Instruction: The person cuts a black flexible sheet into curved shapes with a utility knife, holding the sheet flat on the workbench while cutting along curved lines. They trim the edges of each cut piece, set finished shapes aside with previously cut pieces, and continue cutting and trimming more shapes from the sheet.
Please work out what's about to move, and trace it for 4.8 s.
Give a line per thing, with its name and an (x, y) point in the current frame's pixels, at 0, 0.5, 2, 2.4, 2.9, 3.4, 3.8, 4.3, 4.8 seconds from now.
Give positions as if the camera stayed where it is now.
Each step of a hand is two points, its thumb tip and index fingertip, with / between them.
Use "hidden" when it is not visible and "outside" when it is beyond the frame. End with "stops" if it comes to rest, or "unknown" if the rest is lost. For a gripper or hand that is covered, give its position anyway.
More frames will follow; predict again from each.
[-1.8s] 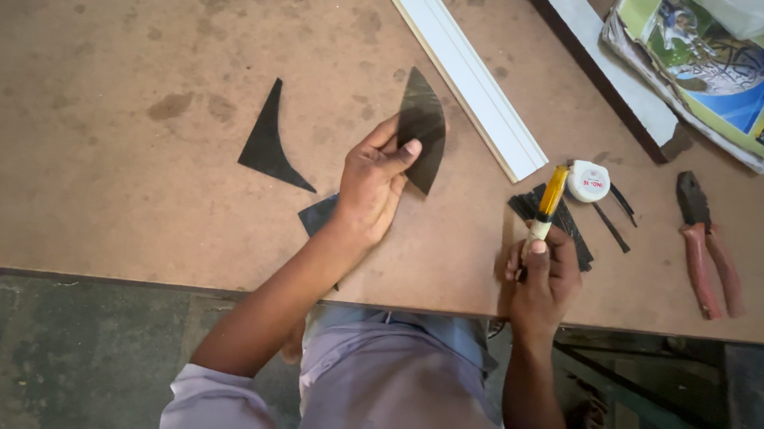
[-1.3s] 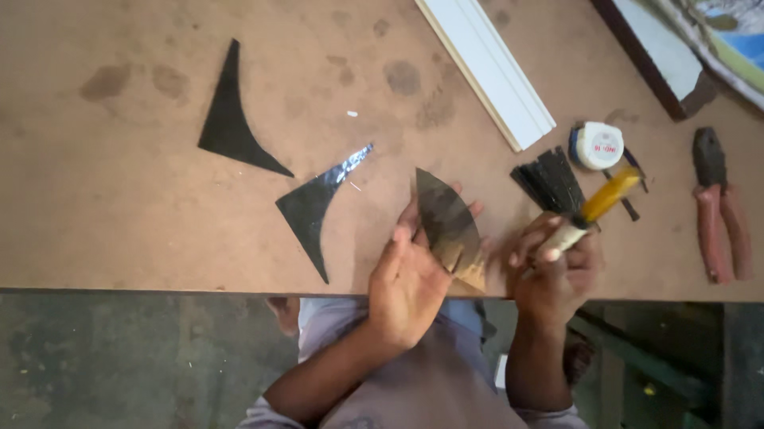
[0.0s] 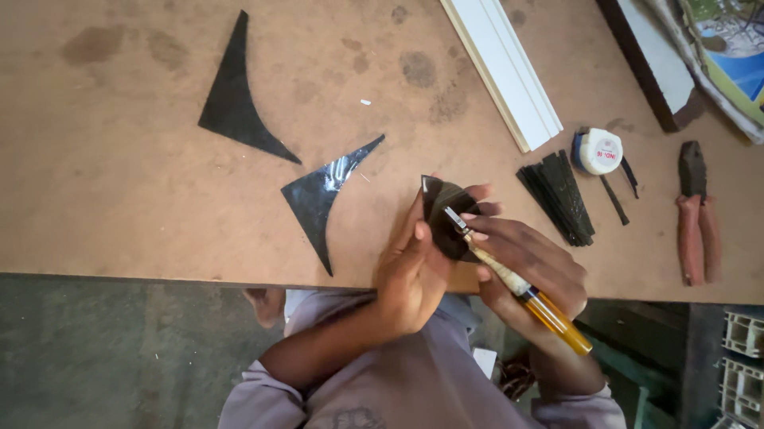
yellow-handled cutter: (518, 285) (497, 293) (479, 305) (532, 343) (506, 294) (488, 296) (494, 296) (503, 287) (547, 345)
dark leaf-shaped piece: (451, 218) (445, 219) (418, 215) (423, 207) (443, 232) (435, 228) (438, 232) (441, 235) (456, 244)
left hand: (415, 225)/(445, 172) (411, 227)/(443, 178) (390, 229)/(418, 182) (373, 231)/(407, 153) (401, 236)/(429, 166) (369, 218)/(438, 162) (389, 213)/(442, 165) (394, 208)/(463, 174) (403, 211)/(478, 186)
right hand: (473, 262)/(476, 234) (459, 260)/(468, 236) (443, 274)/(448, 254) (488, 306)/(490, 286) (473, 264)/(476, 239) (452, 270)/(453, 244) (472, 282)/(463, 254) (467, 271)/(464, 248) (504, 316)/(495, 288)

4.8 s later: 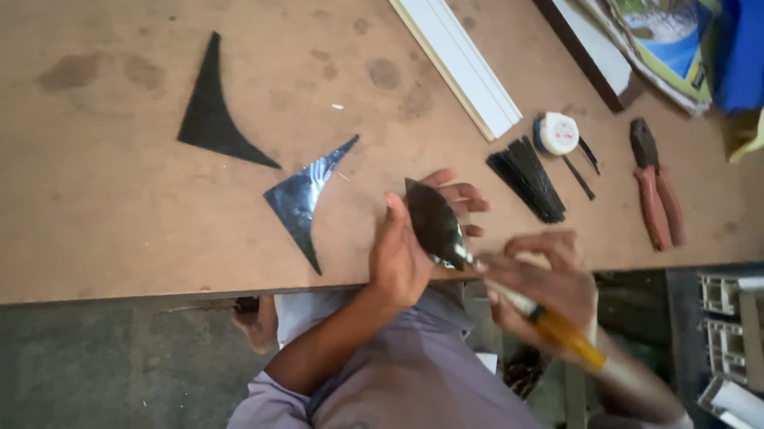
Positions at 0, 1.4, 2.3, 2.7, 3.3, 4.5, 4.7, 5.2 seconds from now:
yellow-handled cutter: (534, 310) (504, 297) (552, 290) (598, 306) (520, 239) (431, 182) (389, 185) (366, 200)
dark leaf-shaped piece: (436, 224) (431, 223) (424, 197) (435, 202) (423, 190) (437, 153) stops
dark curved triangular piece: (298, 200) (298, 200) (298, 200) (298, 200) (298, 200) (333, 192) (325, 200) (318, 202)
left hand: (382, 195)/(451, 170) (373, 196)/(445, 162) (387, 165)/(419, 134) (374, 158)/(435, 124) (388, 169)/(425, 113) (342, 226)/(307, 178) (330, 226)/(302, 192) (325, 223)/(298, 200)
right hand: (490, 291)/(477, 262) (468, 270)/(465, 251) (512, 264)/(513, 243) (619, 324)/(566, 279) (475, 223)/(478, 217) (400, 184)/(387, 170) (354, 193)/(348, 177) (328, 198)/(327, 190)

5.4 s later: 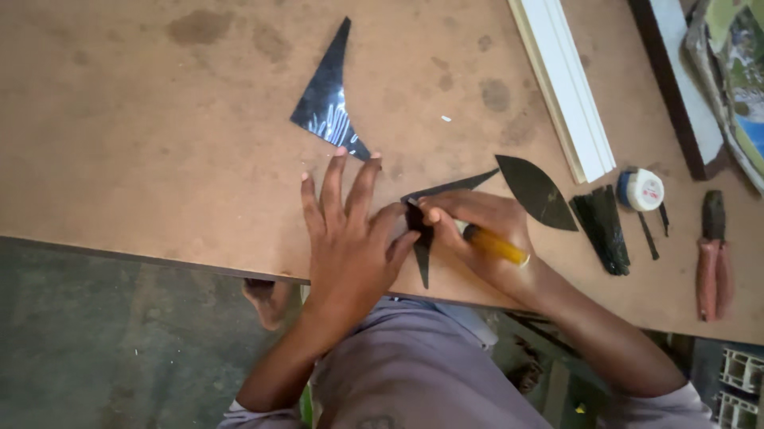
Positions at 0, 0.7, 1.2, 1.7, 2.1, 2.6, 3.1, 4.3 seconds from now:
yellow-handled cutter: (468, 231) (495, 221) (511, 278) (545, 283) (495, 259) (504, 264) (621, 343) (585, 270)
dark curved triangular piece: (421, 214) (428, 208) (432, 206) (437, 199) (438, 197) (438, 197) (436, 196) (434, 207)
left hand: (415, 235)/(397, 209) (415, 239)/(407, 208) (408, 232)/(412, 200) (411, 234)/(415, 206) (410, 233)/(415, 204) (408, 232)/(415, 207) (451, 238)/(408, 182) (441, 236)/(424, 188)
right hand: (435, 217)/(437, 214) (462, 199)/(460, 198) (476, 251)/(472, 259) (500, 246)/(485, 260) (458, 234)/(459, 238) (479, 249)/(477, 249) (639, 358)/(562, 321) (611, 264)/(571, 253)

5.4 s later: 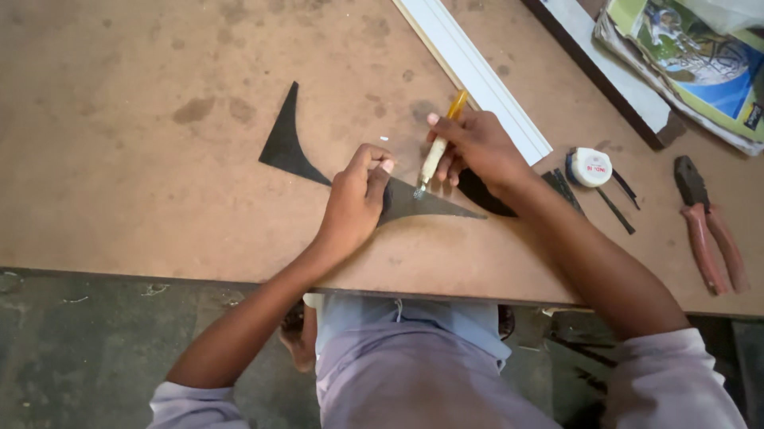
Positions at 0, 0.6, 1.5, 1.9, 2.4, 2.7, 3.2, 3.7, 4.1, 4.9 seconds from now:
yellow-handled cutter: (439, 143) (447, 127) (442, 139) (443, 142) (443, 136) (446, 134) stops
dark curved triangular piece: (400, 200) (417, 186) stops
left hand: (388, 168)/(386, 163) (411, 147)/(412, 145) (410, 146)/(410, 148) (411, 146)/(412, 148) (413, 146)/(412, 149) (413, 147)/(412, 150) (408, 147)/(409, 148) stops
right hand: (433, 117)/(432, 144) (440, 102)/(438, 131) (440, 105)/(434, 137) (435, 109)/(431, 140) (435, 112)/(432, 144) (438, 109)/(434, 141) (449, 101)/(442, 132) (454, 95)/(444, 127) (447, 102)/(442, 136) (446, 100)/(440, 135)

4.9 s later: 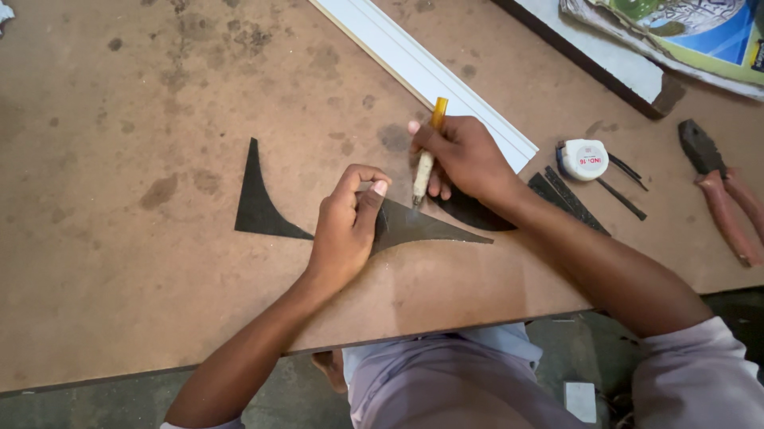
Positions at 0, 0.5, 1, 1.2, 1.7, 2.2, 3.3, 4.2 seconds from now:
yellow-handled cutter: (427, 155) (426, 161) (458, 157) (445, 152) (442, 167) (430, 179) (466, 131) (463, 177)
dark curved triangular piece: (399, 223) (399, 224) (391, 208) (378, 197) (371, 216) (372, 216) (280, 192) (358, 199)
left hand: (382, 184)/(384, 184) (383, 184)/(386, 183) (367, 175)/(368, 171) (352, 166)/(350, 159) (362, 227)/(361, 234) (359, 224)/(359, 238) (292, 222)/(254, 212) (353, 221)/(333, 208)
right hand: (414, 124)/(416, 158) (414, 119)/(414, 155) (418, 135)/(434, 166) (422, 186)/(424, 178) (428, 208)/(428, 197) (418, 222)/(421, 218) (435, 148)/(424, 157) (455, 189)/(437, 167)

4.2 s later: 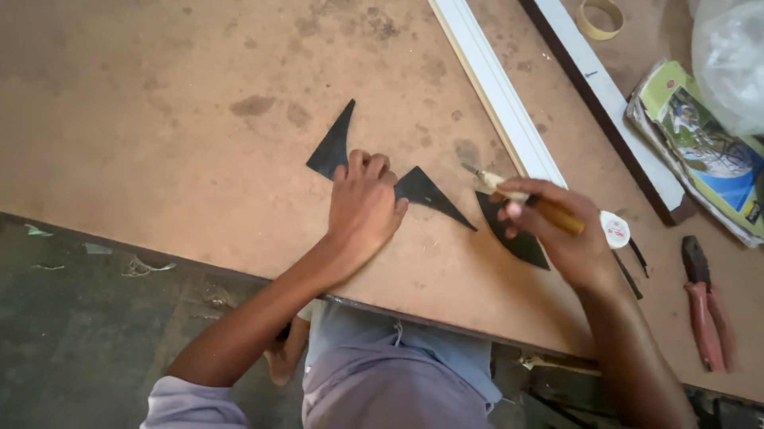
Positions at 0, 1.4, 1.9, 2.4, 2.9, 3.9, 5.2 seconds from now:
yellow-handled cutter: (525, 198) (521, 268) (574, 268) (579, 291) (581, 259) (601, 186) (600, 190)
dark curved triangular piece: (417, 188) (443, 188) (492, 163) (515, 173) (523, 178) (545, 159) (559, 161)
left hand: (404, 205)/(391, 187) (422, 186)/(421, 197) (479, 182)/(481, 202) (508, 191)/(506, 210) (513, 199)/(503, 220) (536, 179)/(522, 205) (548, 179)/(527, 166)
right hand: (516, 204)/(504, 184) (514, 283)/(518, 248) (568, 284)/(577, 252) (575, 306)/(584, 275) (574, 271)/(586, 243) (610, 194)/(617, 175) (601, 213)/(611, 188)

